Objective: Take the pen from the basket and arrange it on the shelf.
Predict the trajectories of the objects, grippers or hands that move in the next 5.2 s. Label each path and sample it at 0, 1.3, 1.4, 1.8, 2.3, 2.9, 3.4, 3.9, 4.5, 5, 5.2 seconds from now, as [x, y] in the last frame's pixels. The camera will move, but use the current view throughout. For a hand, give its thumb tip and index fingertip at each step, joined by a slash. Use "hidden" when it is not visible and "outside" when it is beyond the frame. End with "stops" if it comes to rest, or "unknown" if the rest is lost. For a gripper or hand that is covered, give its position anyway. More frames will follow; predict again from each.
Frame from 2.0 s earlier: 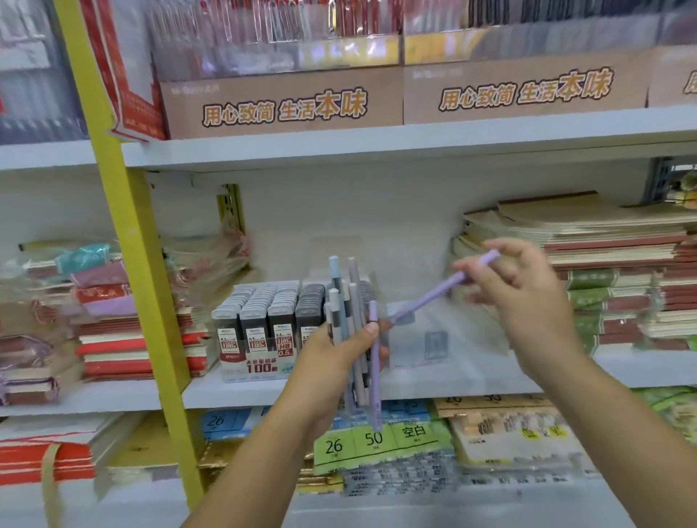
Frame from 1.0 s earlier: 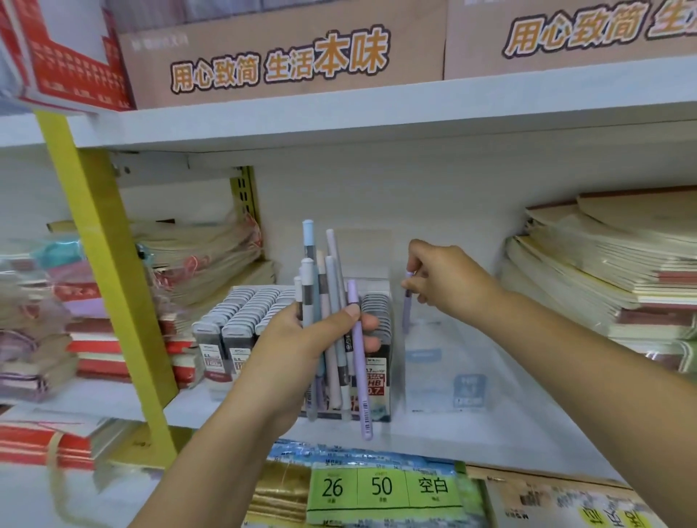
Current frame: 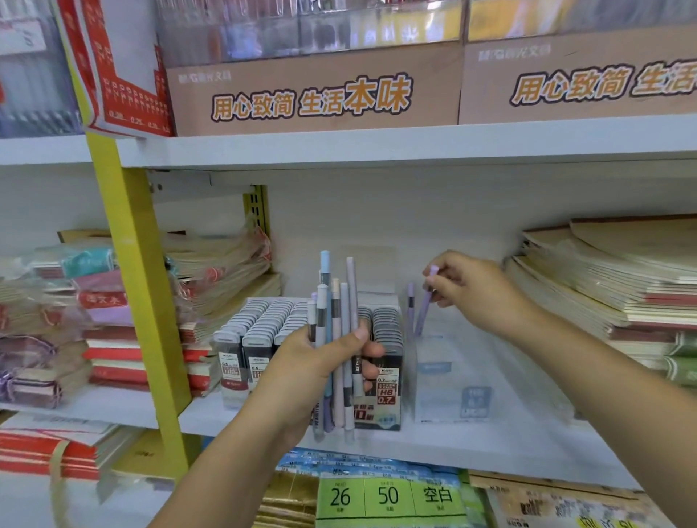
bunch of pastel pens: [333, 346] [357, 357] [349, 366] [335, 320] [328, 333] [331, 339] [349, 340] [329, 349] [329, 336] stops
grey pen: [355, 327] [407, 317] [424, 296] [392, 336] [435, 296] [427, 307] [427, 312] [426, 319] stops
pale grey-blue pen: hidden hidden hidden hidden [341, 349] [341, 351] [362, 361] [422, 355] [449, 285] [439, 309] [435, 322]
left hand: [365, 327]/[368, 326] [399, 348]/[408, 344] [392, 358]/[397, 354] [368, 322]/[366, 322] [354, 314]/[359, 316] [363, 321]/[366, 322] [388, 333]/[395, 327] [373, 342]/[372, 346] [361, 313]/[361, 331] stops
right hand: [429, 278]/[428, 281] [408, 282]/[404, 265] [428, 279]/[434, 257] [405, 349]/[392, 332] [433, 282]/[435, 267] [428, 292]/[429, 271] [388, 295]/[379, 296] [445, 345]/[437, 338] [448, 264]/[449, 239] [437, 287]/[435, 272] [434, 295]/[433, 281]

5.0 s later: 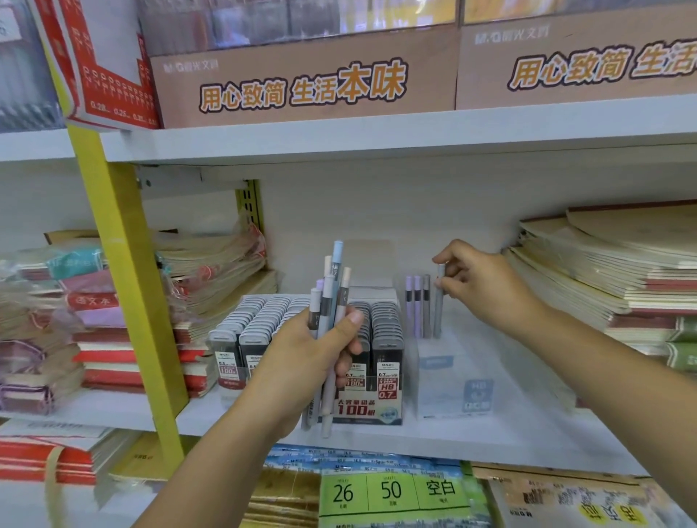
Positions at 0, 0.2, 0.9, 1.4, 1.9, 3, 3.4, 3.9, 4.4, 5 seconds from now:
bunch of pastel pens: [328, 335] [326, 336] [322, 338] [323, 340] [326, 343] [347, 368] [330, 351] [326, 353] [339, 355] [328, 332]
pale pink pen: hidden hidden hidden hidden hidden [430, 290] [430, 299] [419, 301] stops
pale grey-blue pen: hidden hidden hidden hidden hidden hidden [342, 373] [341, 375] [365, 380] [412, 335]
pale pink pen: hidden hidden hidden hidden hidden hidden [338, 307] [335, 315] [352, 327] hidden
left hand: [356, 310]/[358, 329] [356, 309]/[358, 329] [352, 312]/[359, 328] [354, 314]/[358, 329] [356, 319]/[362, 328] [383, 354]/[386, 363] [355, 321]/[365, 320] [351, 325]/[363, 317] [373, 330]/[384, 324] [361, 320]/[363, 336]
right hand: [435, 280]/[434, 264] [432, 288]/[431, 273] [419, 272]/[418, 271] [421, 263]/[428, 265] [400, 284]/[417, 283] [461, 251]/[455, 244] [428, 276]/[432, 265] [414, 279]/[418, 266] [399, 289]/[384, 282] [439, 335]/[430, 329]

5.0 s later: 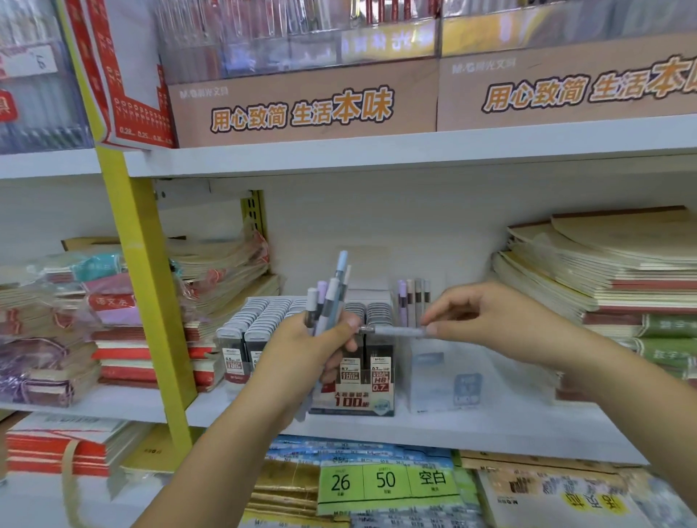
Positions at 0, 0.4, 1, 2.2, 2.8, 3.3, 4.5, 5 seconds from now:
bunch of pastel pens: [325, 329] [331, 310] [325, 323] [352, 363] [341, 349] [334, 349] [342, 361] [349, 366]
pale grey-blue pen: [401, 331] [425, 301] [432, 302] hidden hidden hidden hidden hidden
pale pink pen: hidden hidden [346, 295] [432, 300] [419, 306] [412, 312] stops
light blue pen: hidden hidden hidden [369, 339] [357, 323] [348, 325] [439, 300] [433, 310]
left hand: [355, 318]/[357, 332] [356, 292]/[362, 291] [349, 299]/[353, 305] [387, 341]/[395, 347] [366, 327]/[382, 332] [363, 326]/[379, 324] [367, 350]/[383, 333] [371, 341]/[387, 333]
right hand: [425, 330]/[417, 325] [415, 284]/[412, 233] [427, 288]/[430, 270] [455, 264]/[453, 250] [415, 287]/[429, 278] [412, 289]/[411, 282] [434, 286]/[441, 268] [436, 269]/[433, 269]

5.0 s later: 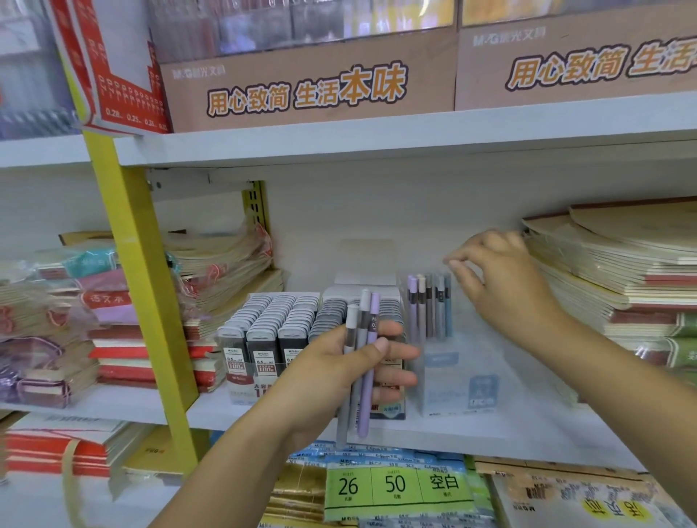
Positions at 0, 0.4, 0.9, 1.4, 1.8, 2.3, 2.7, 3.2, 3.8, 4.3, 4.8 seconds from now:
purple pen: [369, 365] [421, 306] [429, 291] [420, 308] stops
pale grey-blue pen: hidden hidden hidden hidden hidden [440, 311] [471, 284] [449, 308] [448, 310] [447, 311] hidden
grey pen: hidden hidden hidden hidden hidden [353, 375] [368, 369] [368, 363] [414, 357] [460, 307] [451, 317]
left hand: [381, 341]/[399, 333] [401, 342]/[414, 344] [371, 346]/[397, 341] [372, 340]/[395, 340] [387, 340]/[409, 346] [393, 341]/[406, 350] [386, 335]/[387, 333] [379, 337]/[388, 321] [425, 336]/[431, 333] [427, 386]/[425, 346] [420, 388]/[421, 352]
right hand: [450, 264]/[446, 264] [436, 267]/[426, 272] [427, 269]/[431, 259] [411, 290]/[421, 275] [405, 290]/[397, 290] [473, 286]/[462, 275] [477, 261]/[474, 251] [442, 289]/[451, 271] [430, 298]/[411, 292] [460, 285]/[459, 283] [443, 292]/[453, 284]

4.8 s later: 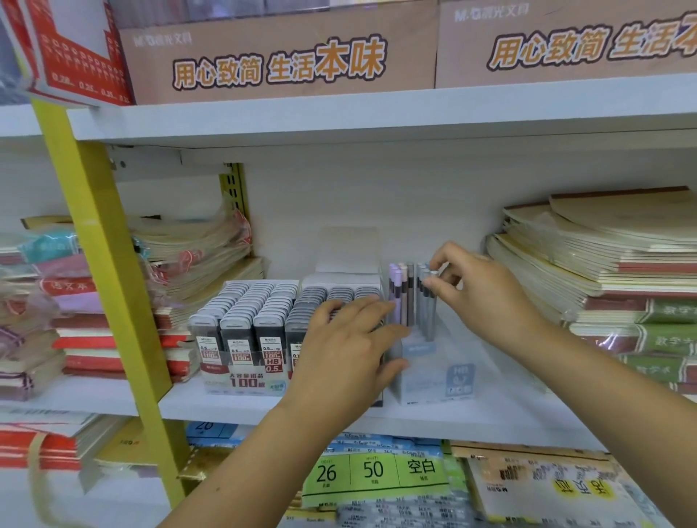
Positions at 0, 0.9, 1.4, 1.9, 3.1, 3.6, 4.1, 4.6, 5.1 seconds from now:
bunch of pastel pens: hidden outside outside outside outside [346, 500] [326, 332] [313, 312] [314, 316]
handful of pink, blue and purple pens: hidden outside outside outside [407, 471] hidden hidden hidden hidden
pale pink pen: hidden hidden hidden outside [407, 434] [411, 415] [434, 267] [407, 295] [406, 301]
light blue pen: hidden hidden hidden hidden [412, 471] [394, 462] [358, 286] [342, 270] [347, 272]
purple pen: hidden hidden hidden hidden hidden [395, 483] [355, 315] [337, 299] [342, 307]
purple pen: hidden hidden hidden hidden hidden hidden [345, 292] [327, 276] [331, 280]
left hand: [398, 375]/[399, 340] outside outside outside [389, 519]/[389, 524] [374, 477]/[382, 477] [346, 313]/[347, 337] [328, 296]/[330, 321] [332, 301]/[337, 314]
right hand: [423, 280]/[433, 272] outside outside outside [374, 471]/[374, 460] [423, 412]/[413, 412] [434, 251]/[438, 223] [402, 274]/[401, 255] [407, 272]/[405, 256]

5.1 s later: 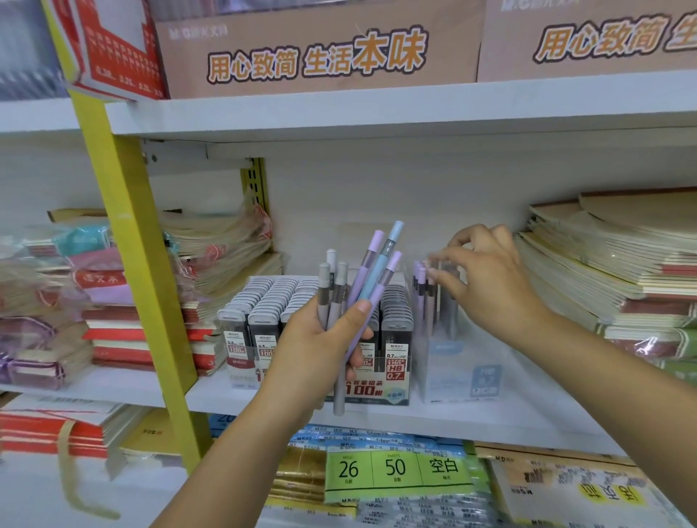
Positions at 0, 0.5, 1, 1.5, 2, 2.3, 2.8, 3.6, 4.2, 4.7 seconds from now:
bunch of pastel pens: [343, 314] [351, 332] [348, 325] [350, 328] [359, 330] [359, 334] [365, 346] [343, 348] [372, 358] [341, 359]
light blue pen: [377, 270] [463, 232] [465, 291] [463, 293] [464, 294] [460, 301] hidden hidden hidden hidden
purple pen: [371, 305] [392, 314] [380, 312] [382, 314] [392, 317] [392, 317] [459, 276] [428, 297] [427, 304] [426, 312]
purple pen: [360, 278] [384, 297] [373, 292] [375, 294] [384, 298] [384, 298] [392, 302] [370, 310] [408, 307] [451, 284]
left hand: [363, 299]/[367, 312] [379, 318]/[380, 338] [369, 309]/[372, 323] [372, 311]/[375, 319] [379, 316]/[383, 327] [382, 316]/[387, 321] [392, 323]/[397, 319] [367, 327]/[372, 339] [404, 328]/[415, 338] [370, 328]/[363, 360]
right hand: [434, 270]/[432, 254] [481, 209]/[482, 197] [463, 276]/[469, 255] [460, 276]/[467, 258] [462, 276]/[469, 261] [470, 285]/[463, 265] [485, 239]/[496, 222] [414, 285]/[430, 265] [420, 287]/[404, 264] [457, 260]/[464, 251]

